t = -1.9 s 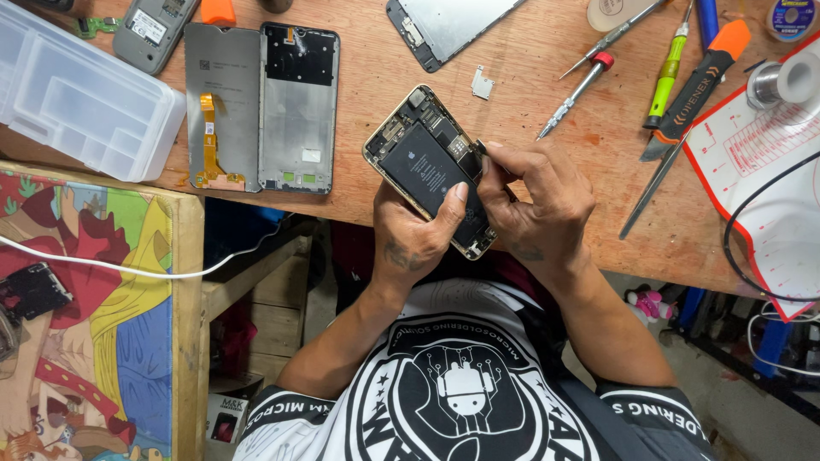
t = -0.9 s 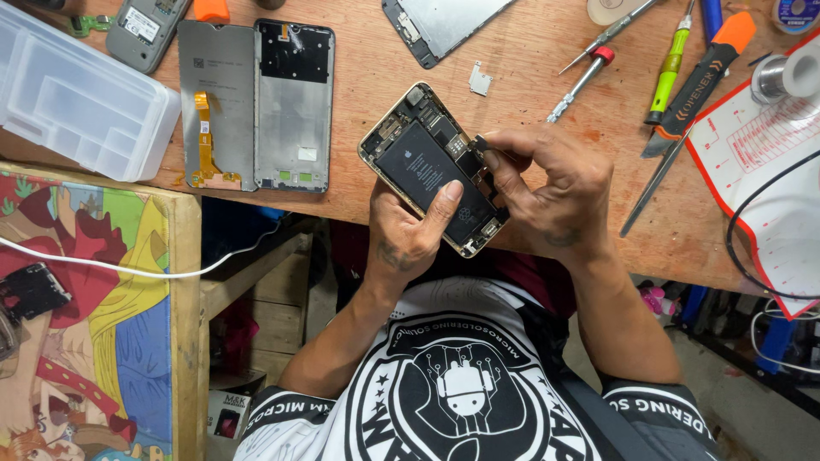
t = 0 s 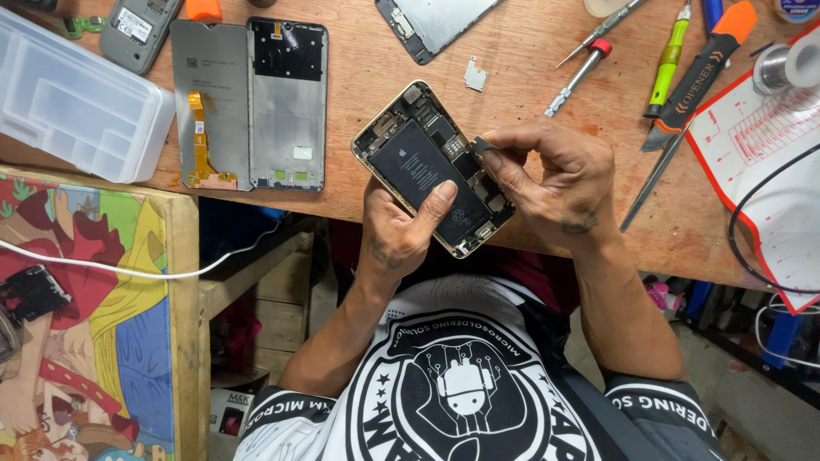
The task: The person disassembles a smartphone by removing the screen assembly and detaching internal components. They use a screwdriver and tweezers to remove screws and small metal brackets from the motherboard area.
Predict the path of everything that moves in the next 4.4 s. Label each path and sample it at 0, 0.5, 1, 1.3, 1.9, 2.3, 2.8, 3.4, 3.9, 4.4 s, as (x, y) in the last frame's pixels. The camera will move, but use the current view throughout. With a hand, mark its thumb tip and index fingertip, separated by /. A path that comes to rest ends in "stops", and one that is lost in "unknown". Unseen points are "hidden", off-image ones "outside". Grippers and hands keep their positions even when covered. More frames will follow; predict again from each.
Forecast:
flat razor blade: (480, 146) (489, 143) (615, 102) stops
gold SIM tray: hidden hidden hidden hidden (483, 153) (485, 153) (491, 161) (493, 162) (517, 87) (541, 75)
nano SIM card: hidden hidden hidden hidden hidden hidden hidden (492, 162) (516, 88) (515, 90)
left hand: (451, 187)/(454, 175) (455, 186)/(458, 172) (448, 186)/(448, 168) (442, 188)/(440, 161) (453, 189)/(452, 155) (452, 188)/(451, 157) (454, 194)/(454, 159) (453, 192)/(450, 161) (448, 186)/(443, 156) (445, 185)/(439, 158)
right hand: (485, 158)/(488, 140) (490, 155)/(495, 136) (615, 112)/(626, 109) (595, 116)/(607, 102) (493, 165)/(489, 144) (496, 164)/(489, 141) (503, 167)/(494, 144) (504, 164)/(498, 144) (532, 84)/(531, 91) (553, 81)/(553, 92)

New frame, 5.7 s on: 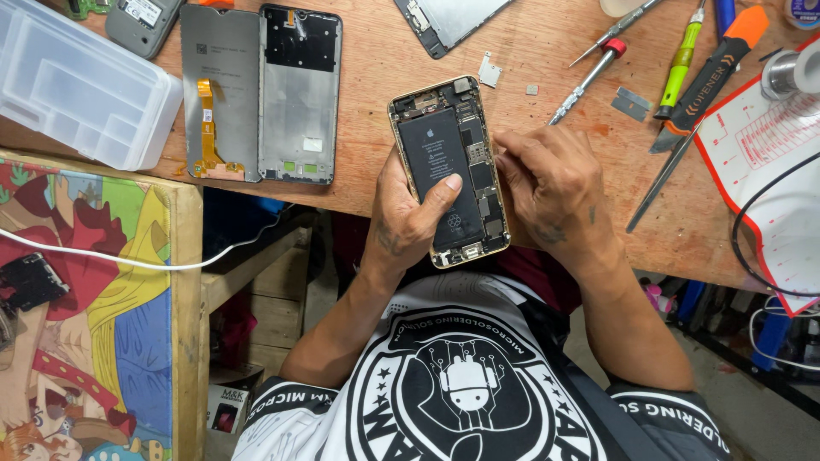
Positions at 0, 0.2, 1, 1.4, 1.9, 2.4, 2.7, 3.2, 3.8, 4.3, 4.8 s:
opened gold iPhone: (450, 172) (452, 173) (452, 173) (454, 170) (479, 153) (387, 120) (385, 125) (381, 118) (380, 114) (390, 120) (406, 132)
gold SIM tray: hidden hidden hidden hidden hidden (490, 157) (486, 156) (493, 70) (487, 73) (502, 53) (521, 29)
small silver metal bracket: (489, 72) (489, 72) (489, 72) (489, 72) (489, 72) (489, 72) (489, 72) (489, 72) (489, 70) (496, 70) (521, 31)
left hand: (455, 179)/(449, 139) (449, 179)/(448, 136) (447, 182)/(448, 141) (464, 193)/(456, 147) (466, 203)/(464, 143) (391, 183)/(372, 124) (388, 186)/(369, 129) (387, 180)/(364, 121) (387, 180)/(363, 121) (395, 184)/(375, 125) (399, 192)/(385, 132)
right hand: (499, 159)/(502, 140) (517, 160)/(521, 139) (501, 212)/(499, 162) (497, 214)/(503, 161) (514, 198)/(531, 147) (504, 170)/(514, 149) (486, 163)/(495, 150) (500, 89)/(500, 60) (492, 73)/(497, 60) (495, 77)/(506, 54) (524, 28)/(534, 24)

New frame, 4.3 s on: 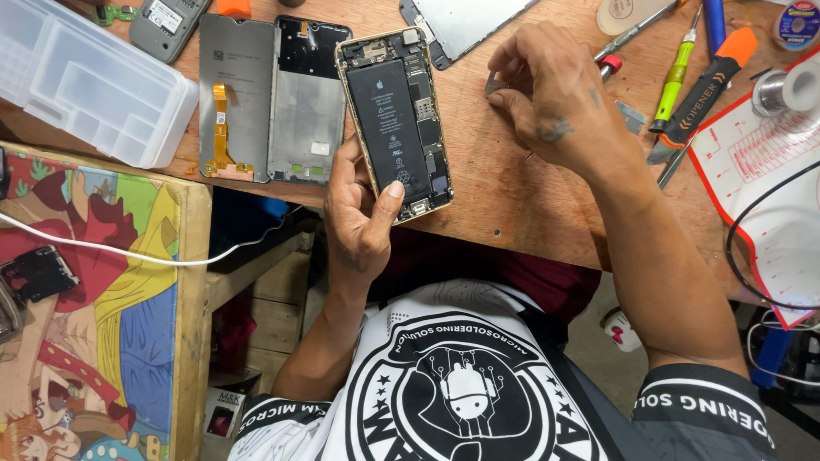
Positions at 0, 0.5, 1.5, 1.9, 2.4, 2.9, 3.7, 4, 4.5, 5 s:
opened gold iPhone: (395, 127) (408, 139) (428, 152) (431, 155) (431, 155) (433, 154) (442, 154) (449, 150) stops
gold SIM tray: (500, 70) (516, 48) hidden hidden hidden (513, 56) stops
small silver metal bracket: (493, 85) (515, 49) hidden hidden (512, 56) stops
left hand: (398, 186)/(381, 132) (400, 193)/(390, 139) (406, 199)/(407, 142) (410, 201)/(410, 143) (406, 198)/(411, 142) (404, 197)/(407, 142) (415, 205)/(414, 151) (427, 201)/(422, 144) (425, 193)/(420, 141) (419, 192)/(420, 144)
right hand: (494, 92)/(503, 71) (519, 47)/(528, 43) (457, 85)/(458, 82) (461, 91)/(473, 91) (470, 87)/(478, 86) (519, 99)/(530, 96) (504, 123)/(508, 60) (496, 151)/(491, 62) (498, 133)/(498, 65) (495, 122)/(498, 48)

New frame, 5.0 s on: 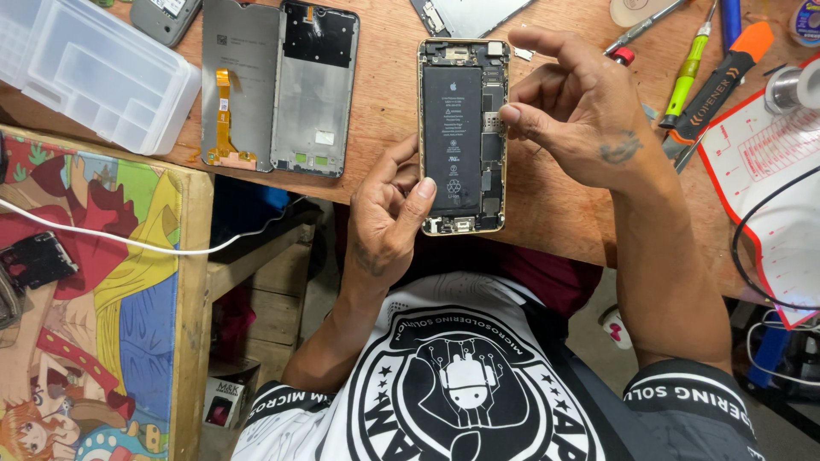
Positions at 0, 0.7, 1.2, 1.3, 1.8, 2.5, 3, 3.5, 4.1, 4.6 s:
opened gold iPhone: (463, 137) (433, 136) (460, 146) stops
silver screwdriver with red cap: (620, 59) (620, 59) (620, 59) (620, 59) (607, 117) (599, 143) (516, 159) (511, 162) (484, 164) (502, 163)
left hand: (429, 184)/(430, 135) (412, 175)/(403, 127) (469, 224)/(445, 140) (467, 237)/(447, 148) (454, 233)/(439, 160) (485, 230)/(463, 160) stops
right hand: (508, 113)/(514, 37) (653, 161)/(658, 141) (617, 131)/(620, 113) (591, 121)/(598, 105) (585, 117)/(603, 116) (564, 156)/(663, 98) (506, 168)/(549, 122) (498, 168)/(533, 133) (481, 177)/(495, 145) (516, 180)/(523, 140)

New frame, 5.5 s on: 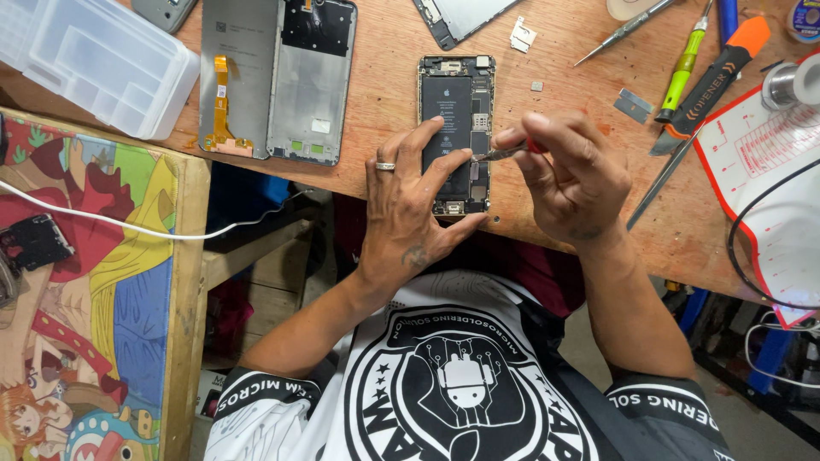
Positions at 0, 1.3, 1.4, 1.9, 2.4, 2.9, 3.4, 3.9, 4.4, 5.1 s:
silver screwdriver with red cap: (509, 151) (532, 129) (538, 128) (568, 121) (619, 100) (604, 107) (604, 107) (609, 105) (632, 98) (632, 96)
left hand: (480, 223)/(466, 154) (484, 223)/(463, 151) (485, 221)/(463, 151) (492, 175)/(483, 147) (477, 127)/(477, 121) (439, 145)/(441, 134) (432, 158)/(418, 148) (432, 140)/(430, 131) (494, 141)/(489, 143) (465, 120)/(468, 113)
right hand: (513, 159)/(526, 119) (511, 145)/(568, 82) (518, 144)/(577, 81) (549, 130)/(628, 68) (601, 111)/(709, 56) (587, 111)/(687, 61) (588, 119)/(688, 63) (593, 116)/(699, 62) (616, 109)/(731, 62) (615, 106)/(725, 60)

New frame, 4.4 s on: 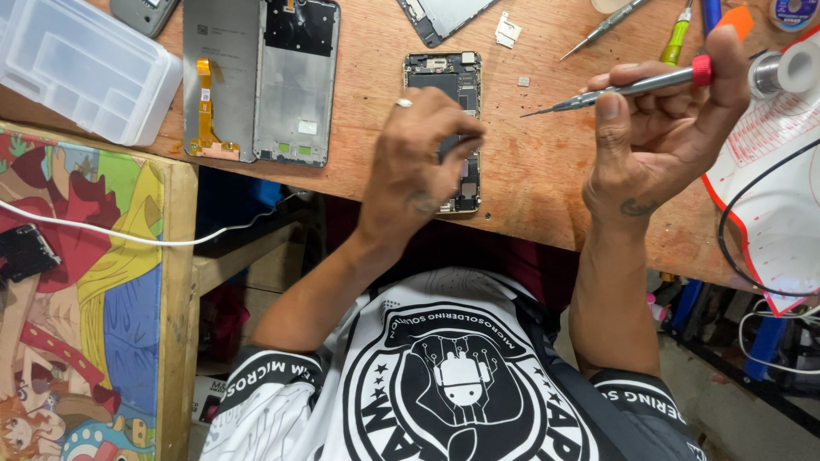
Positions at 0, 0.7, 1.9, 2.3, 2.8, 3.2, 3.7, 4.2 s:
silver screwdriver with red cap: (620, 92) (620, 90) (510, 146) (491, 151) (495, 150) (501, 148) (499, 150) (509, 144)
left hand: (484, 138)/(479, 139) (455, 117)/(458, 110) (463, 202)/(440, 146) (463, 201)/(439, 167) stops
right hand: (605, 103)/(716, 55) (604, 100)/(710, 52) (501, 151)/(540, 114) (480, 164)/(503, 140) (495, 156)/(509, 131) (505, 157)/(514, 131) (490, 163)/(510, 129) (501, 157)/(530, 117)

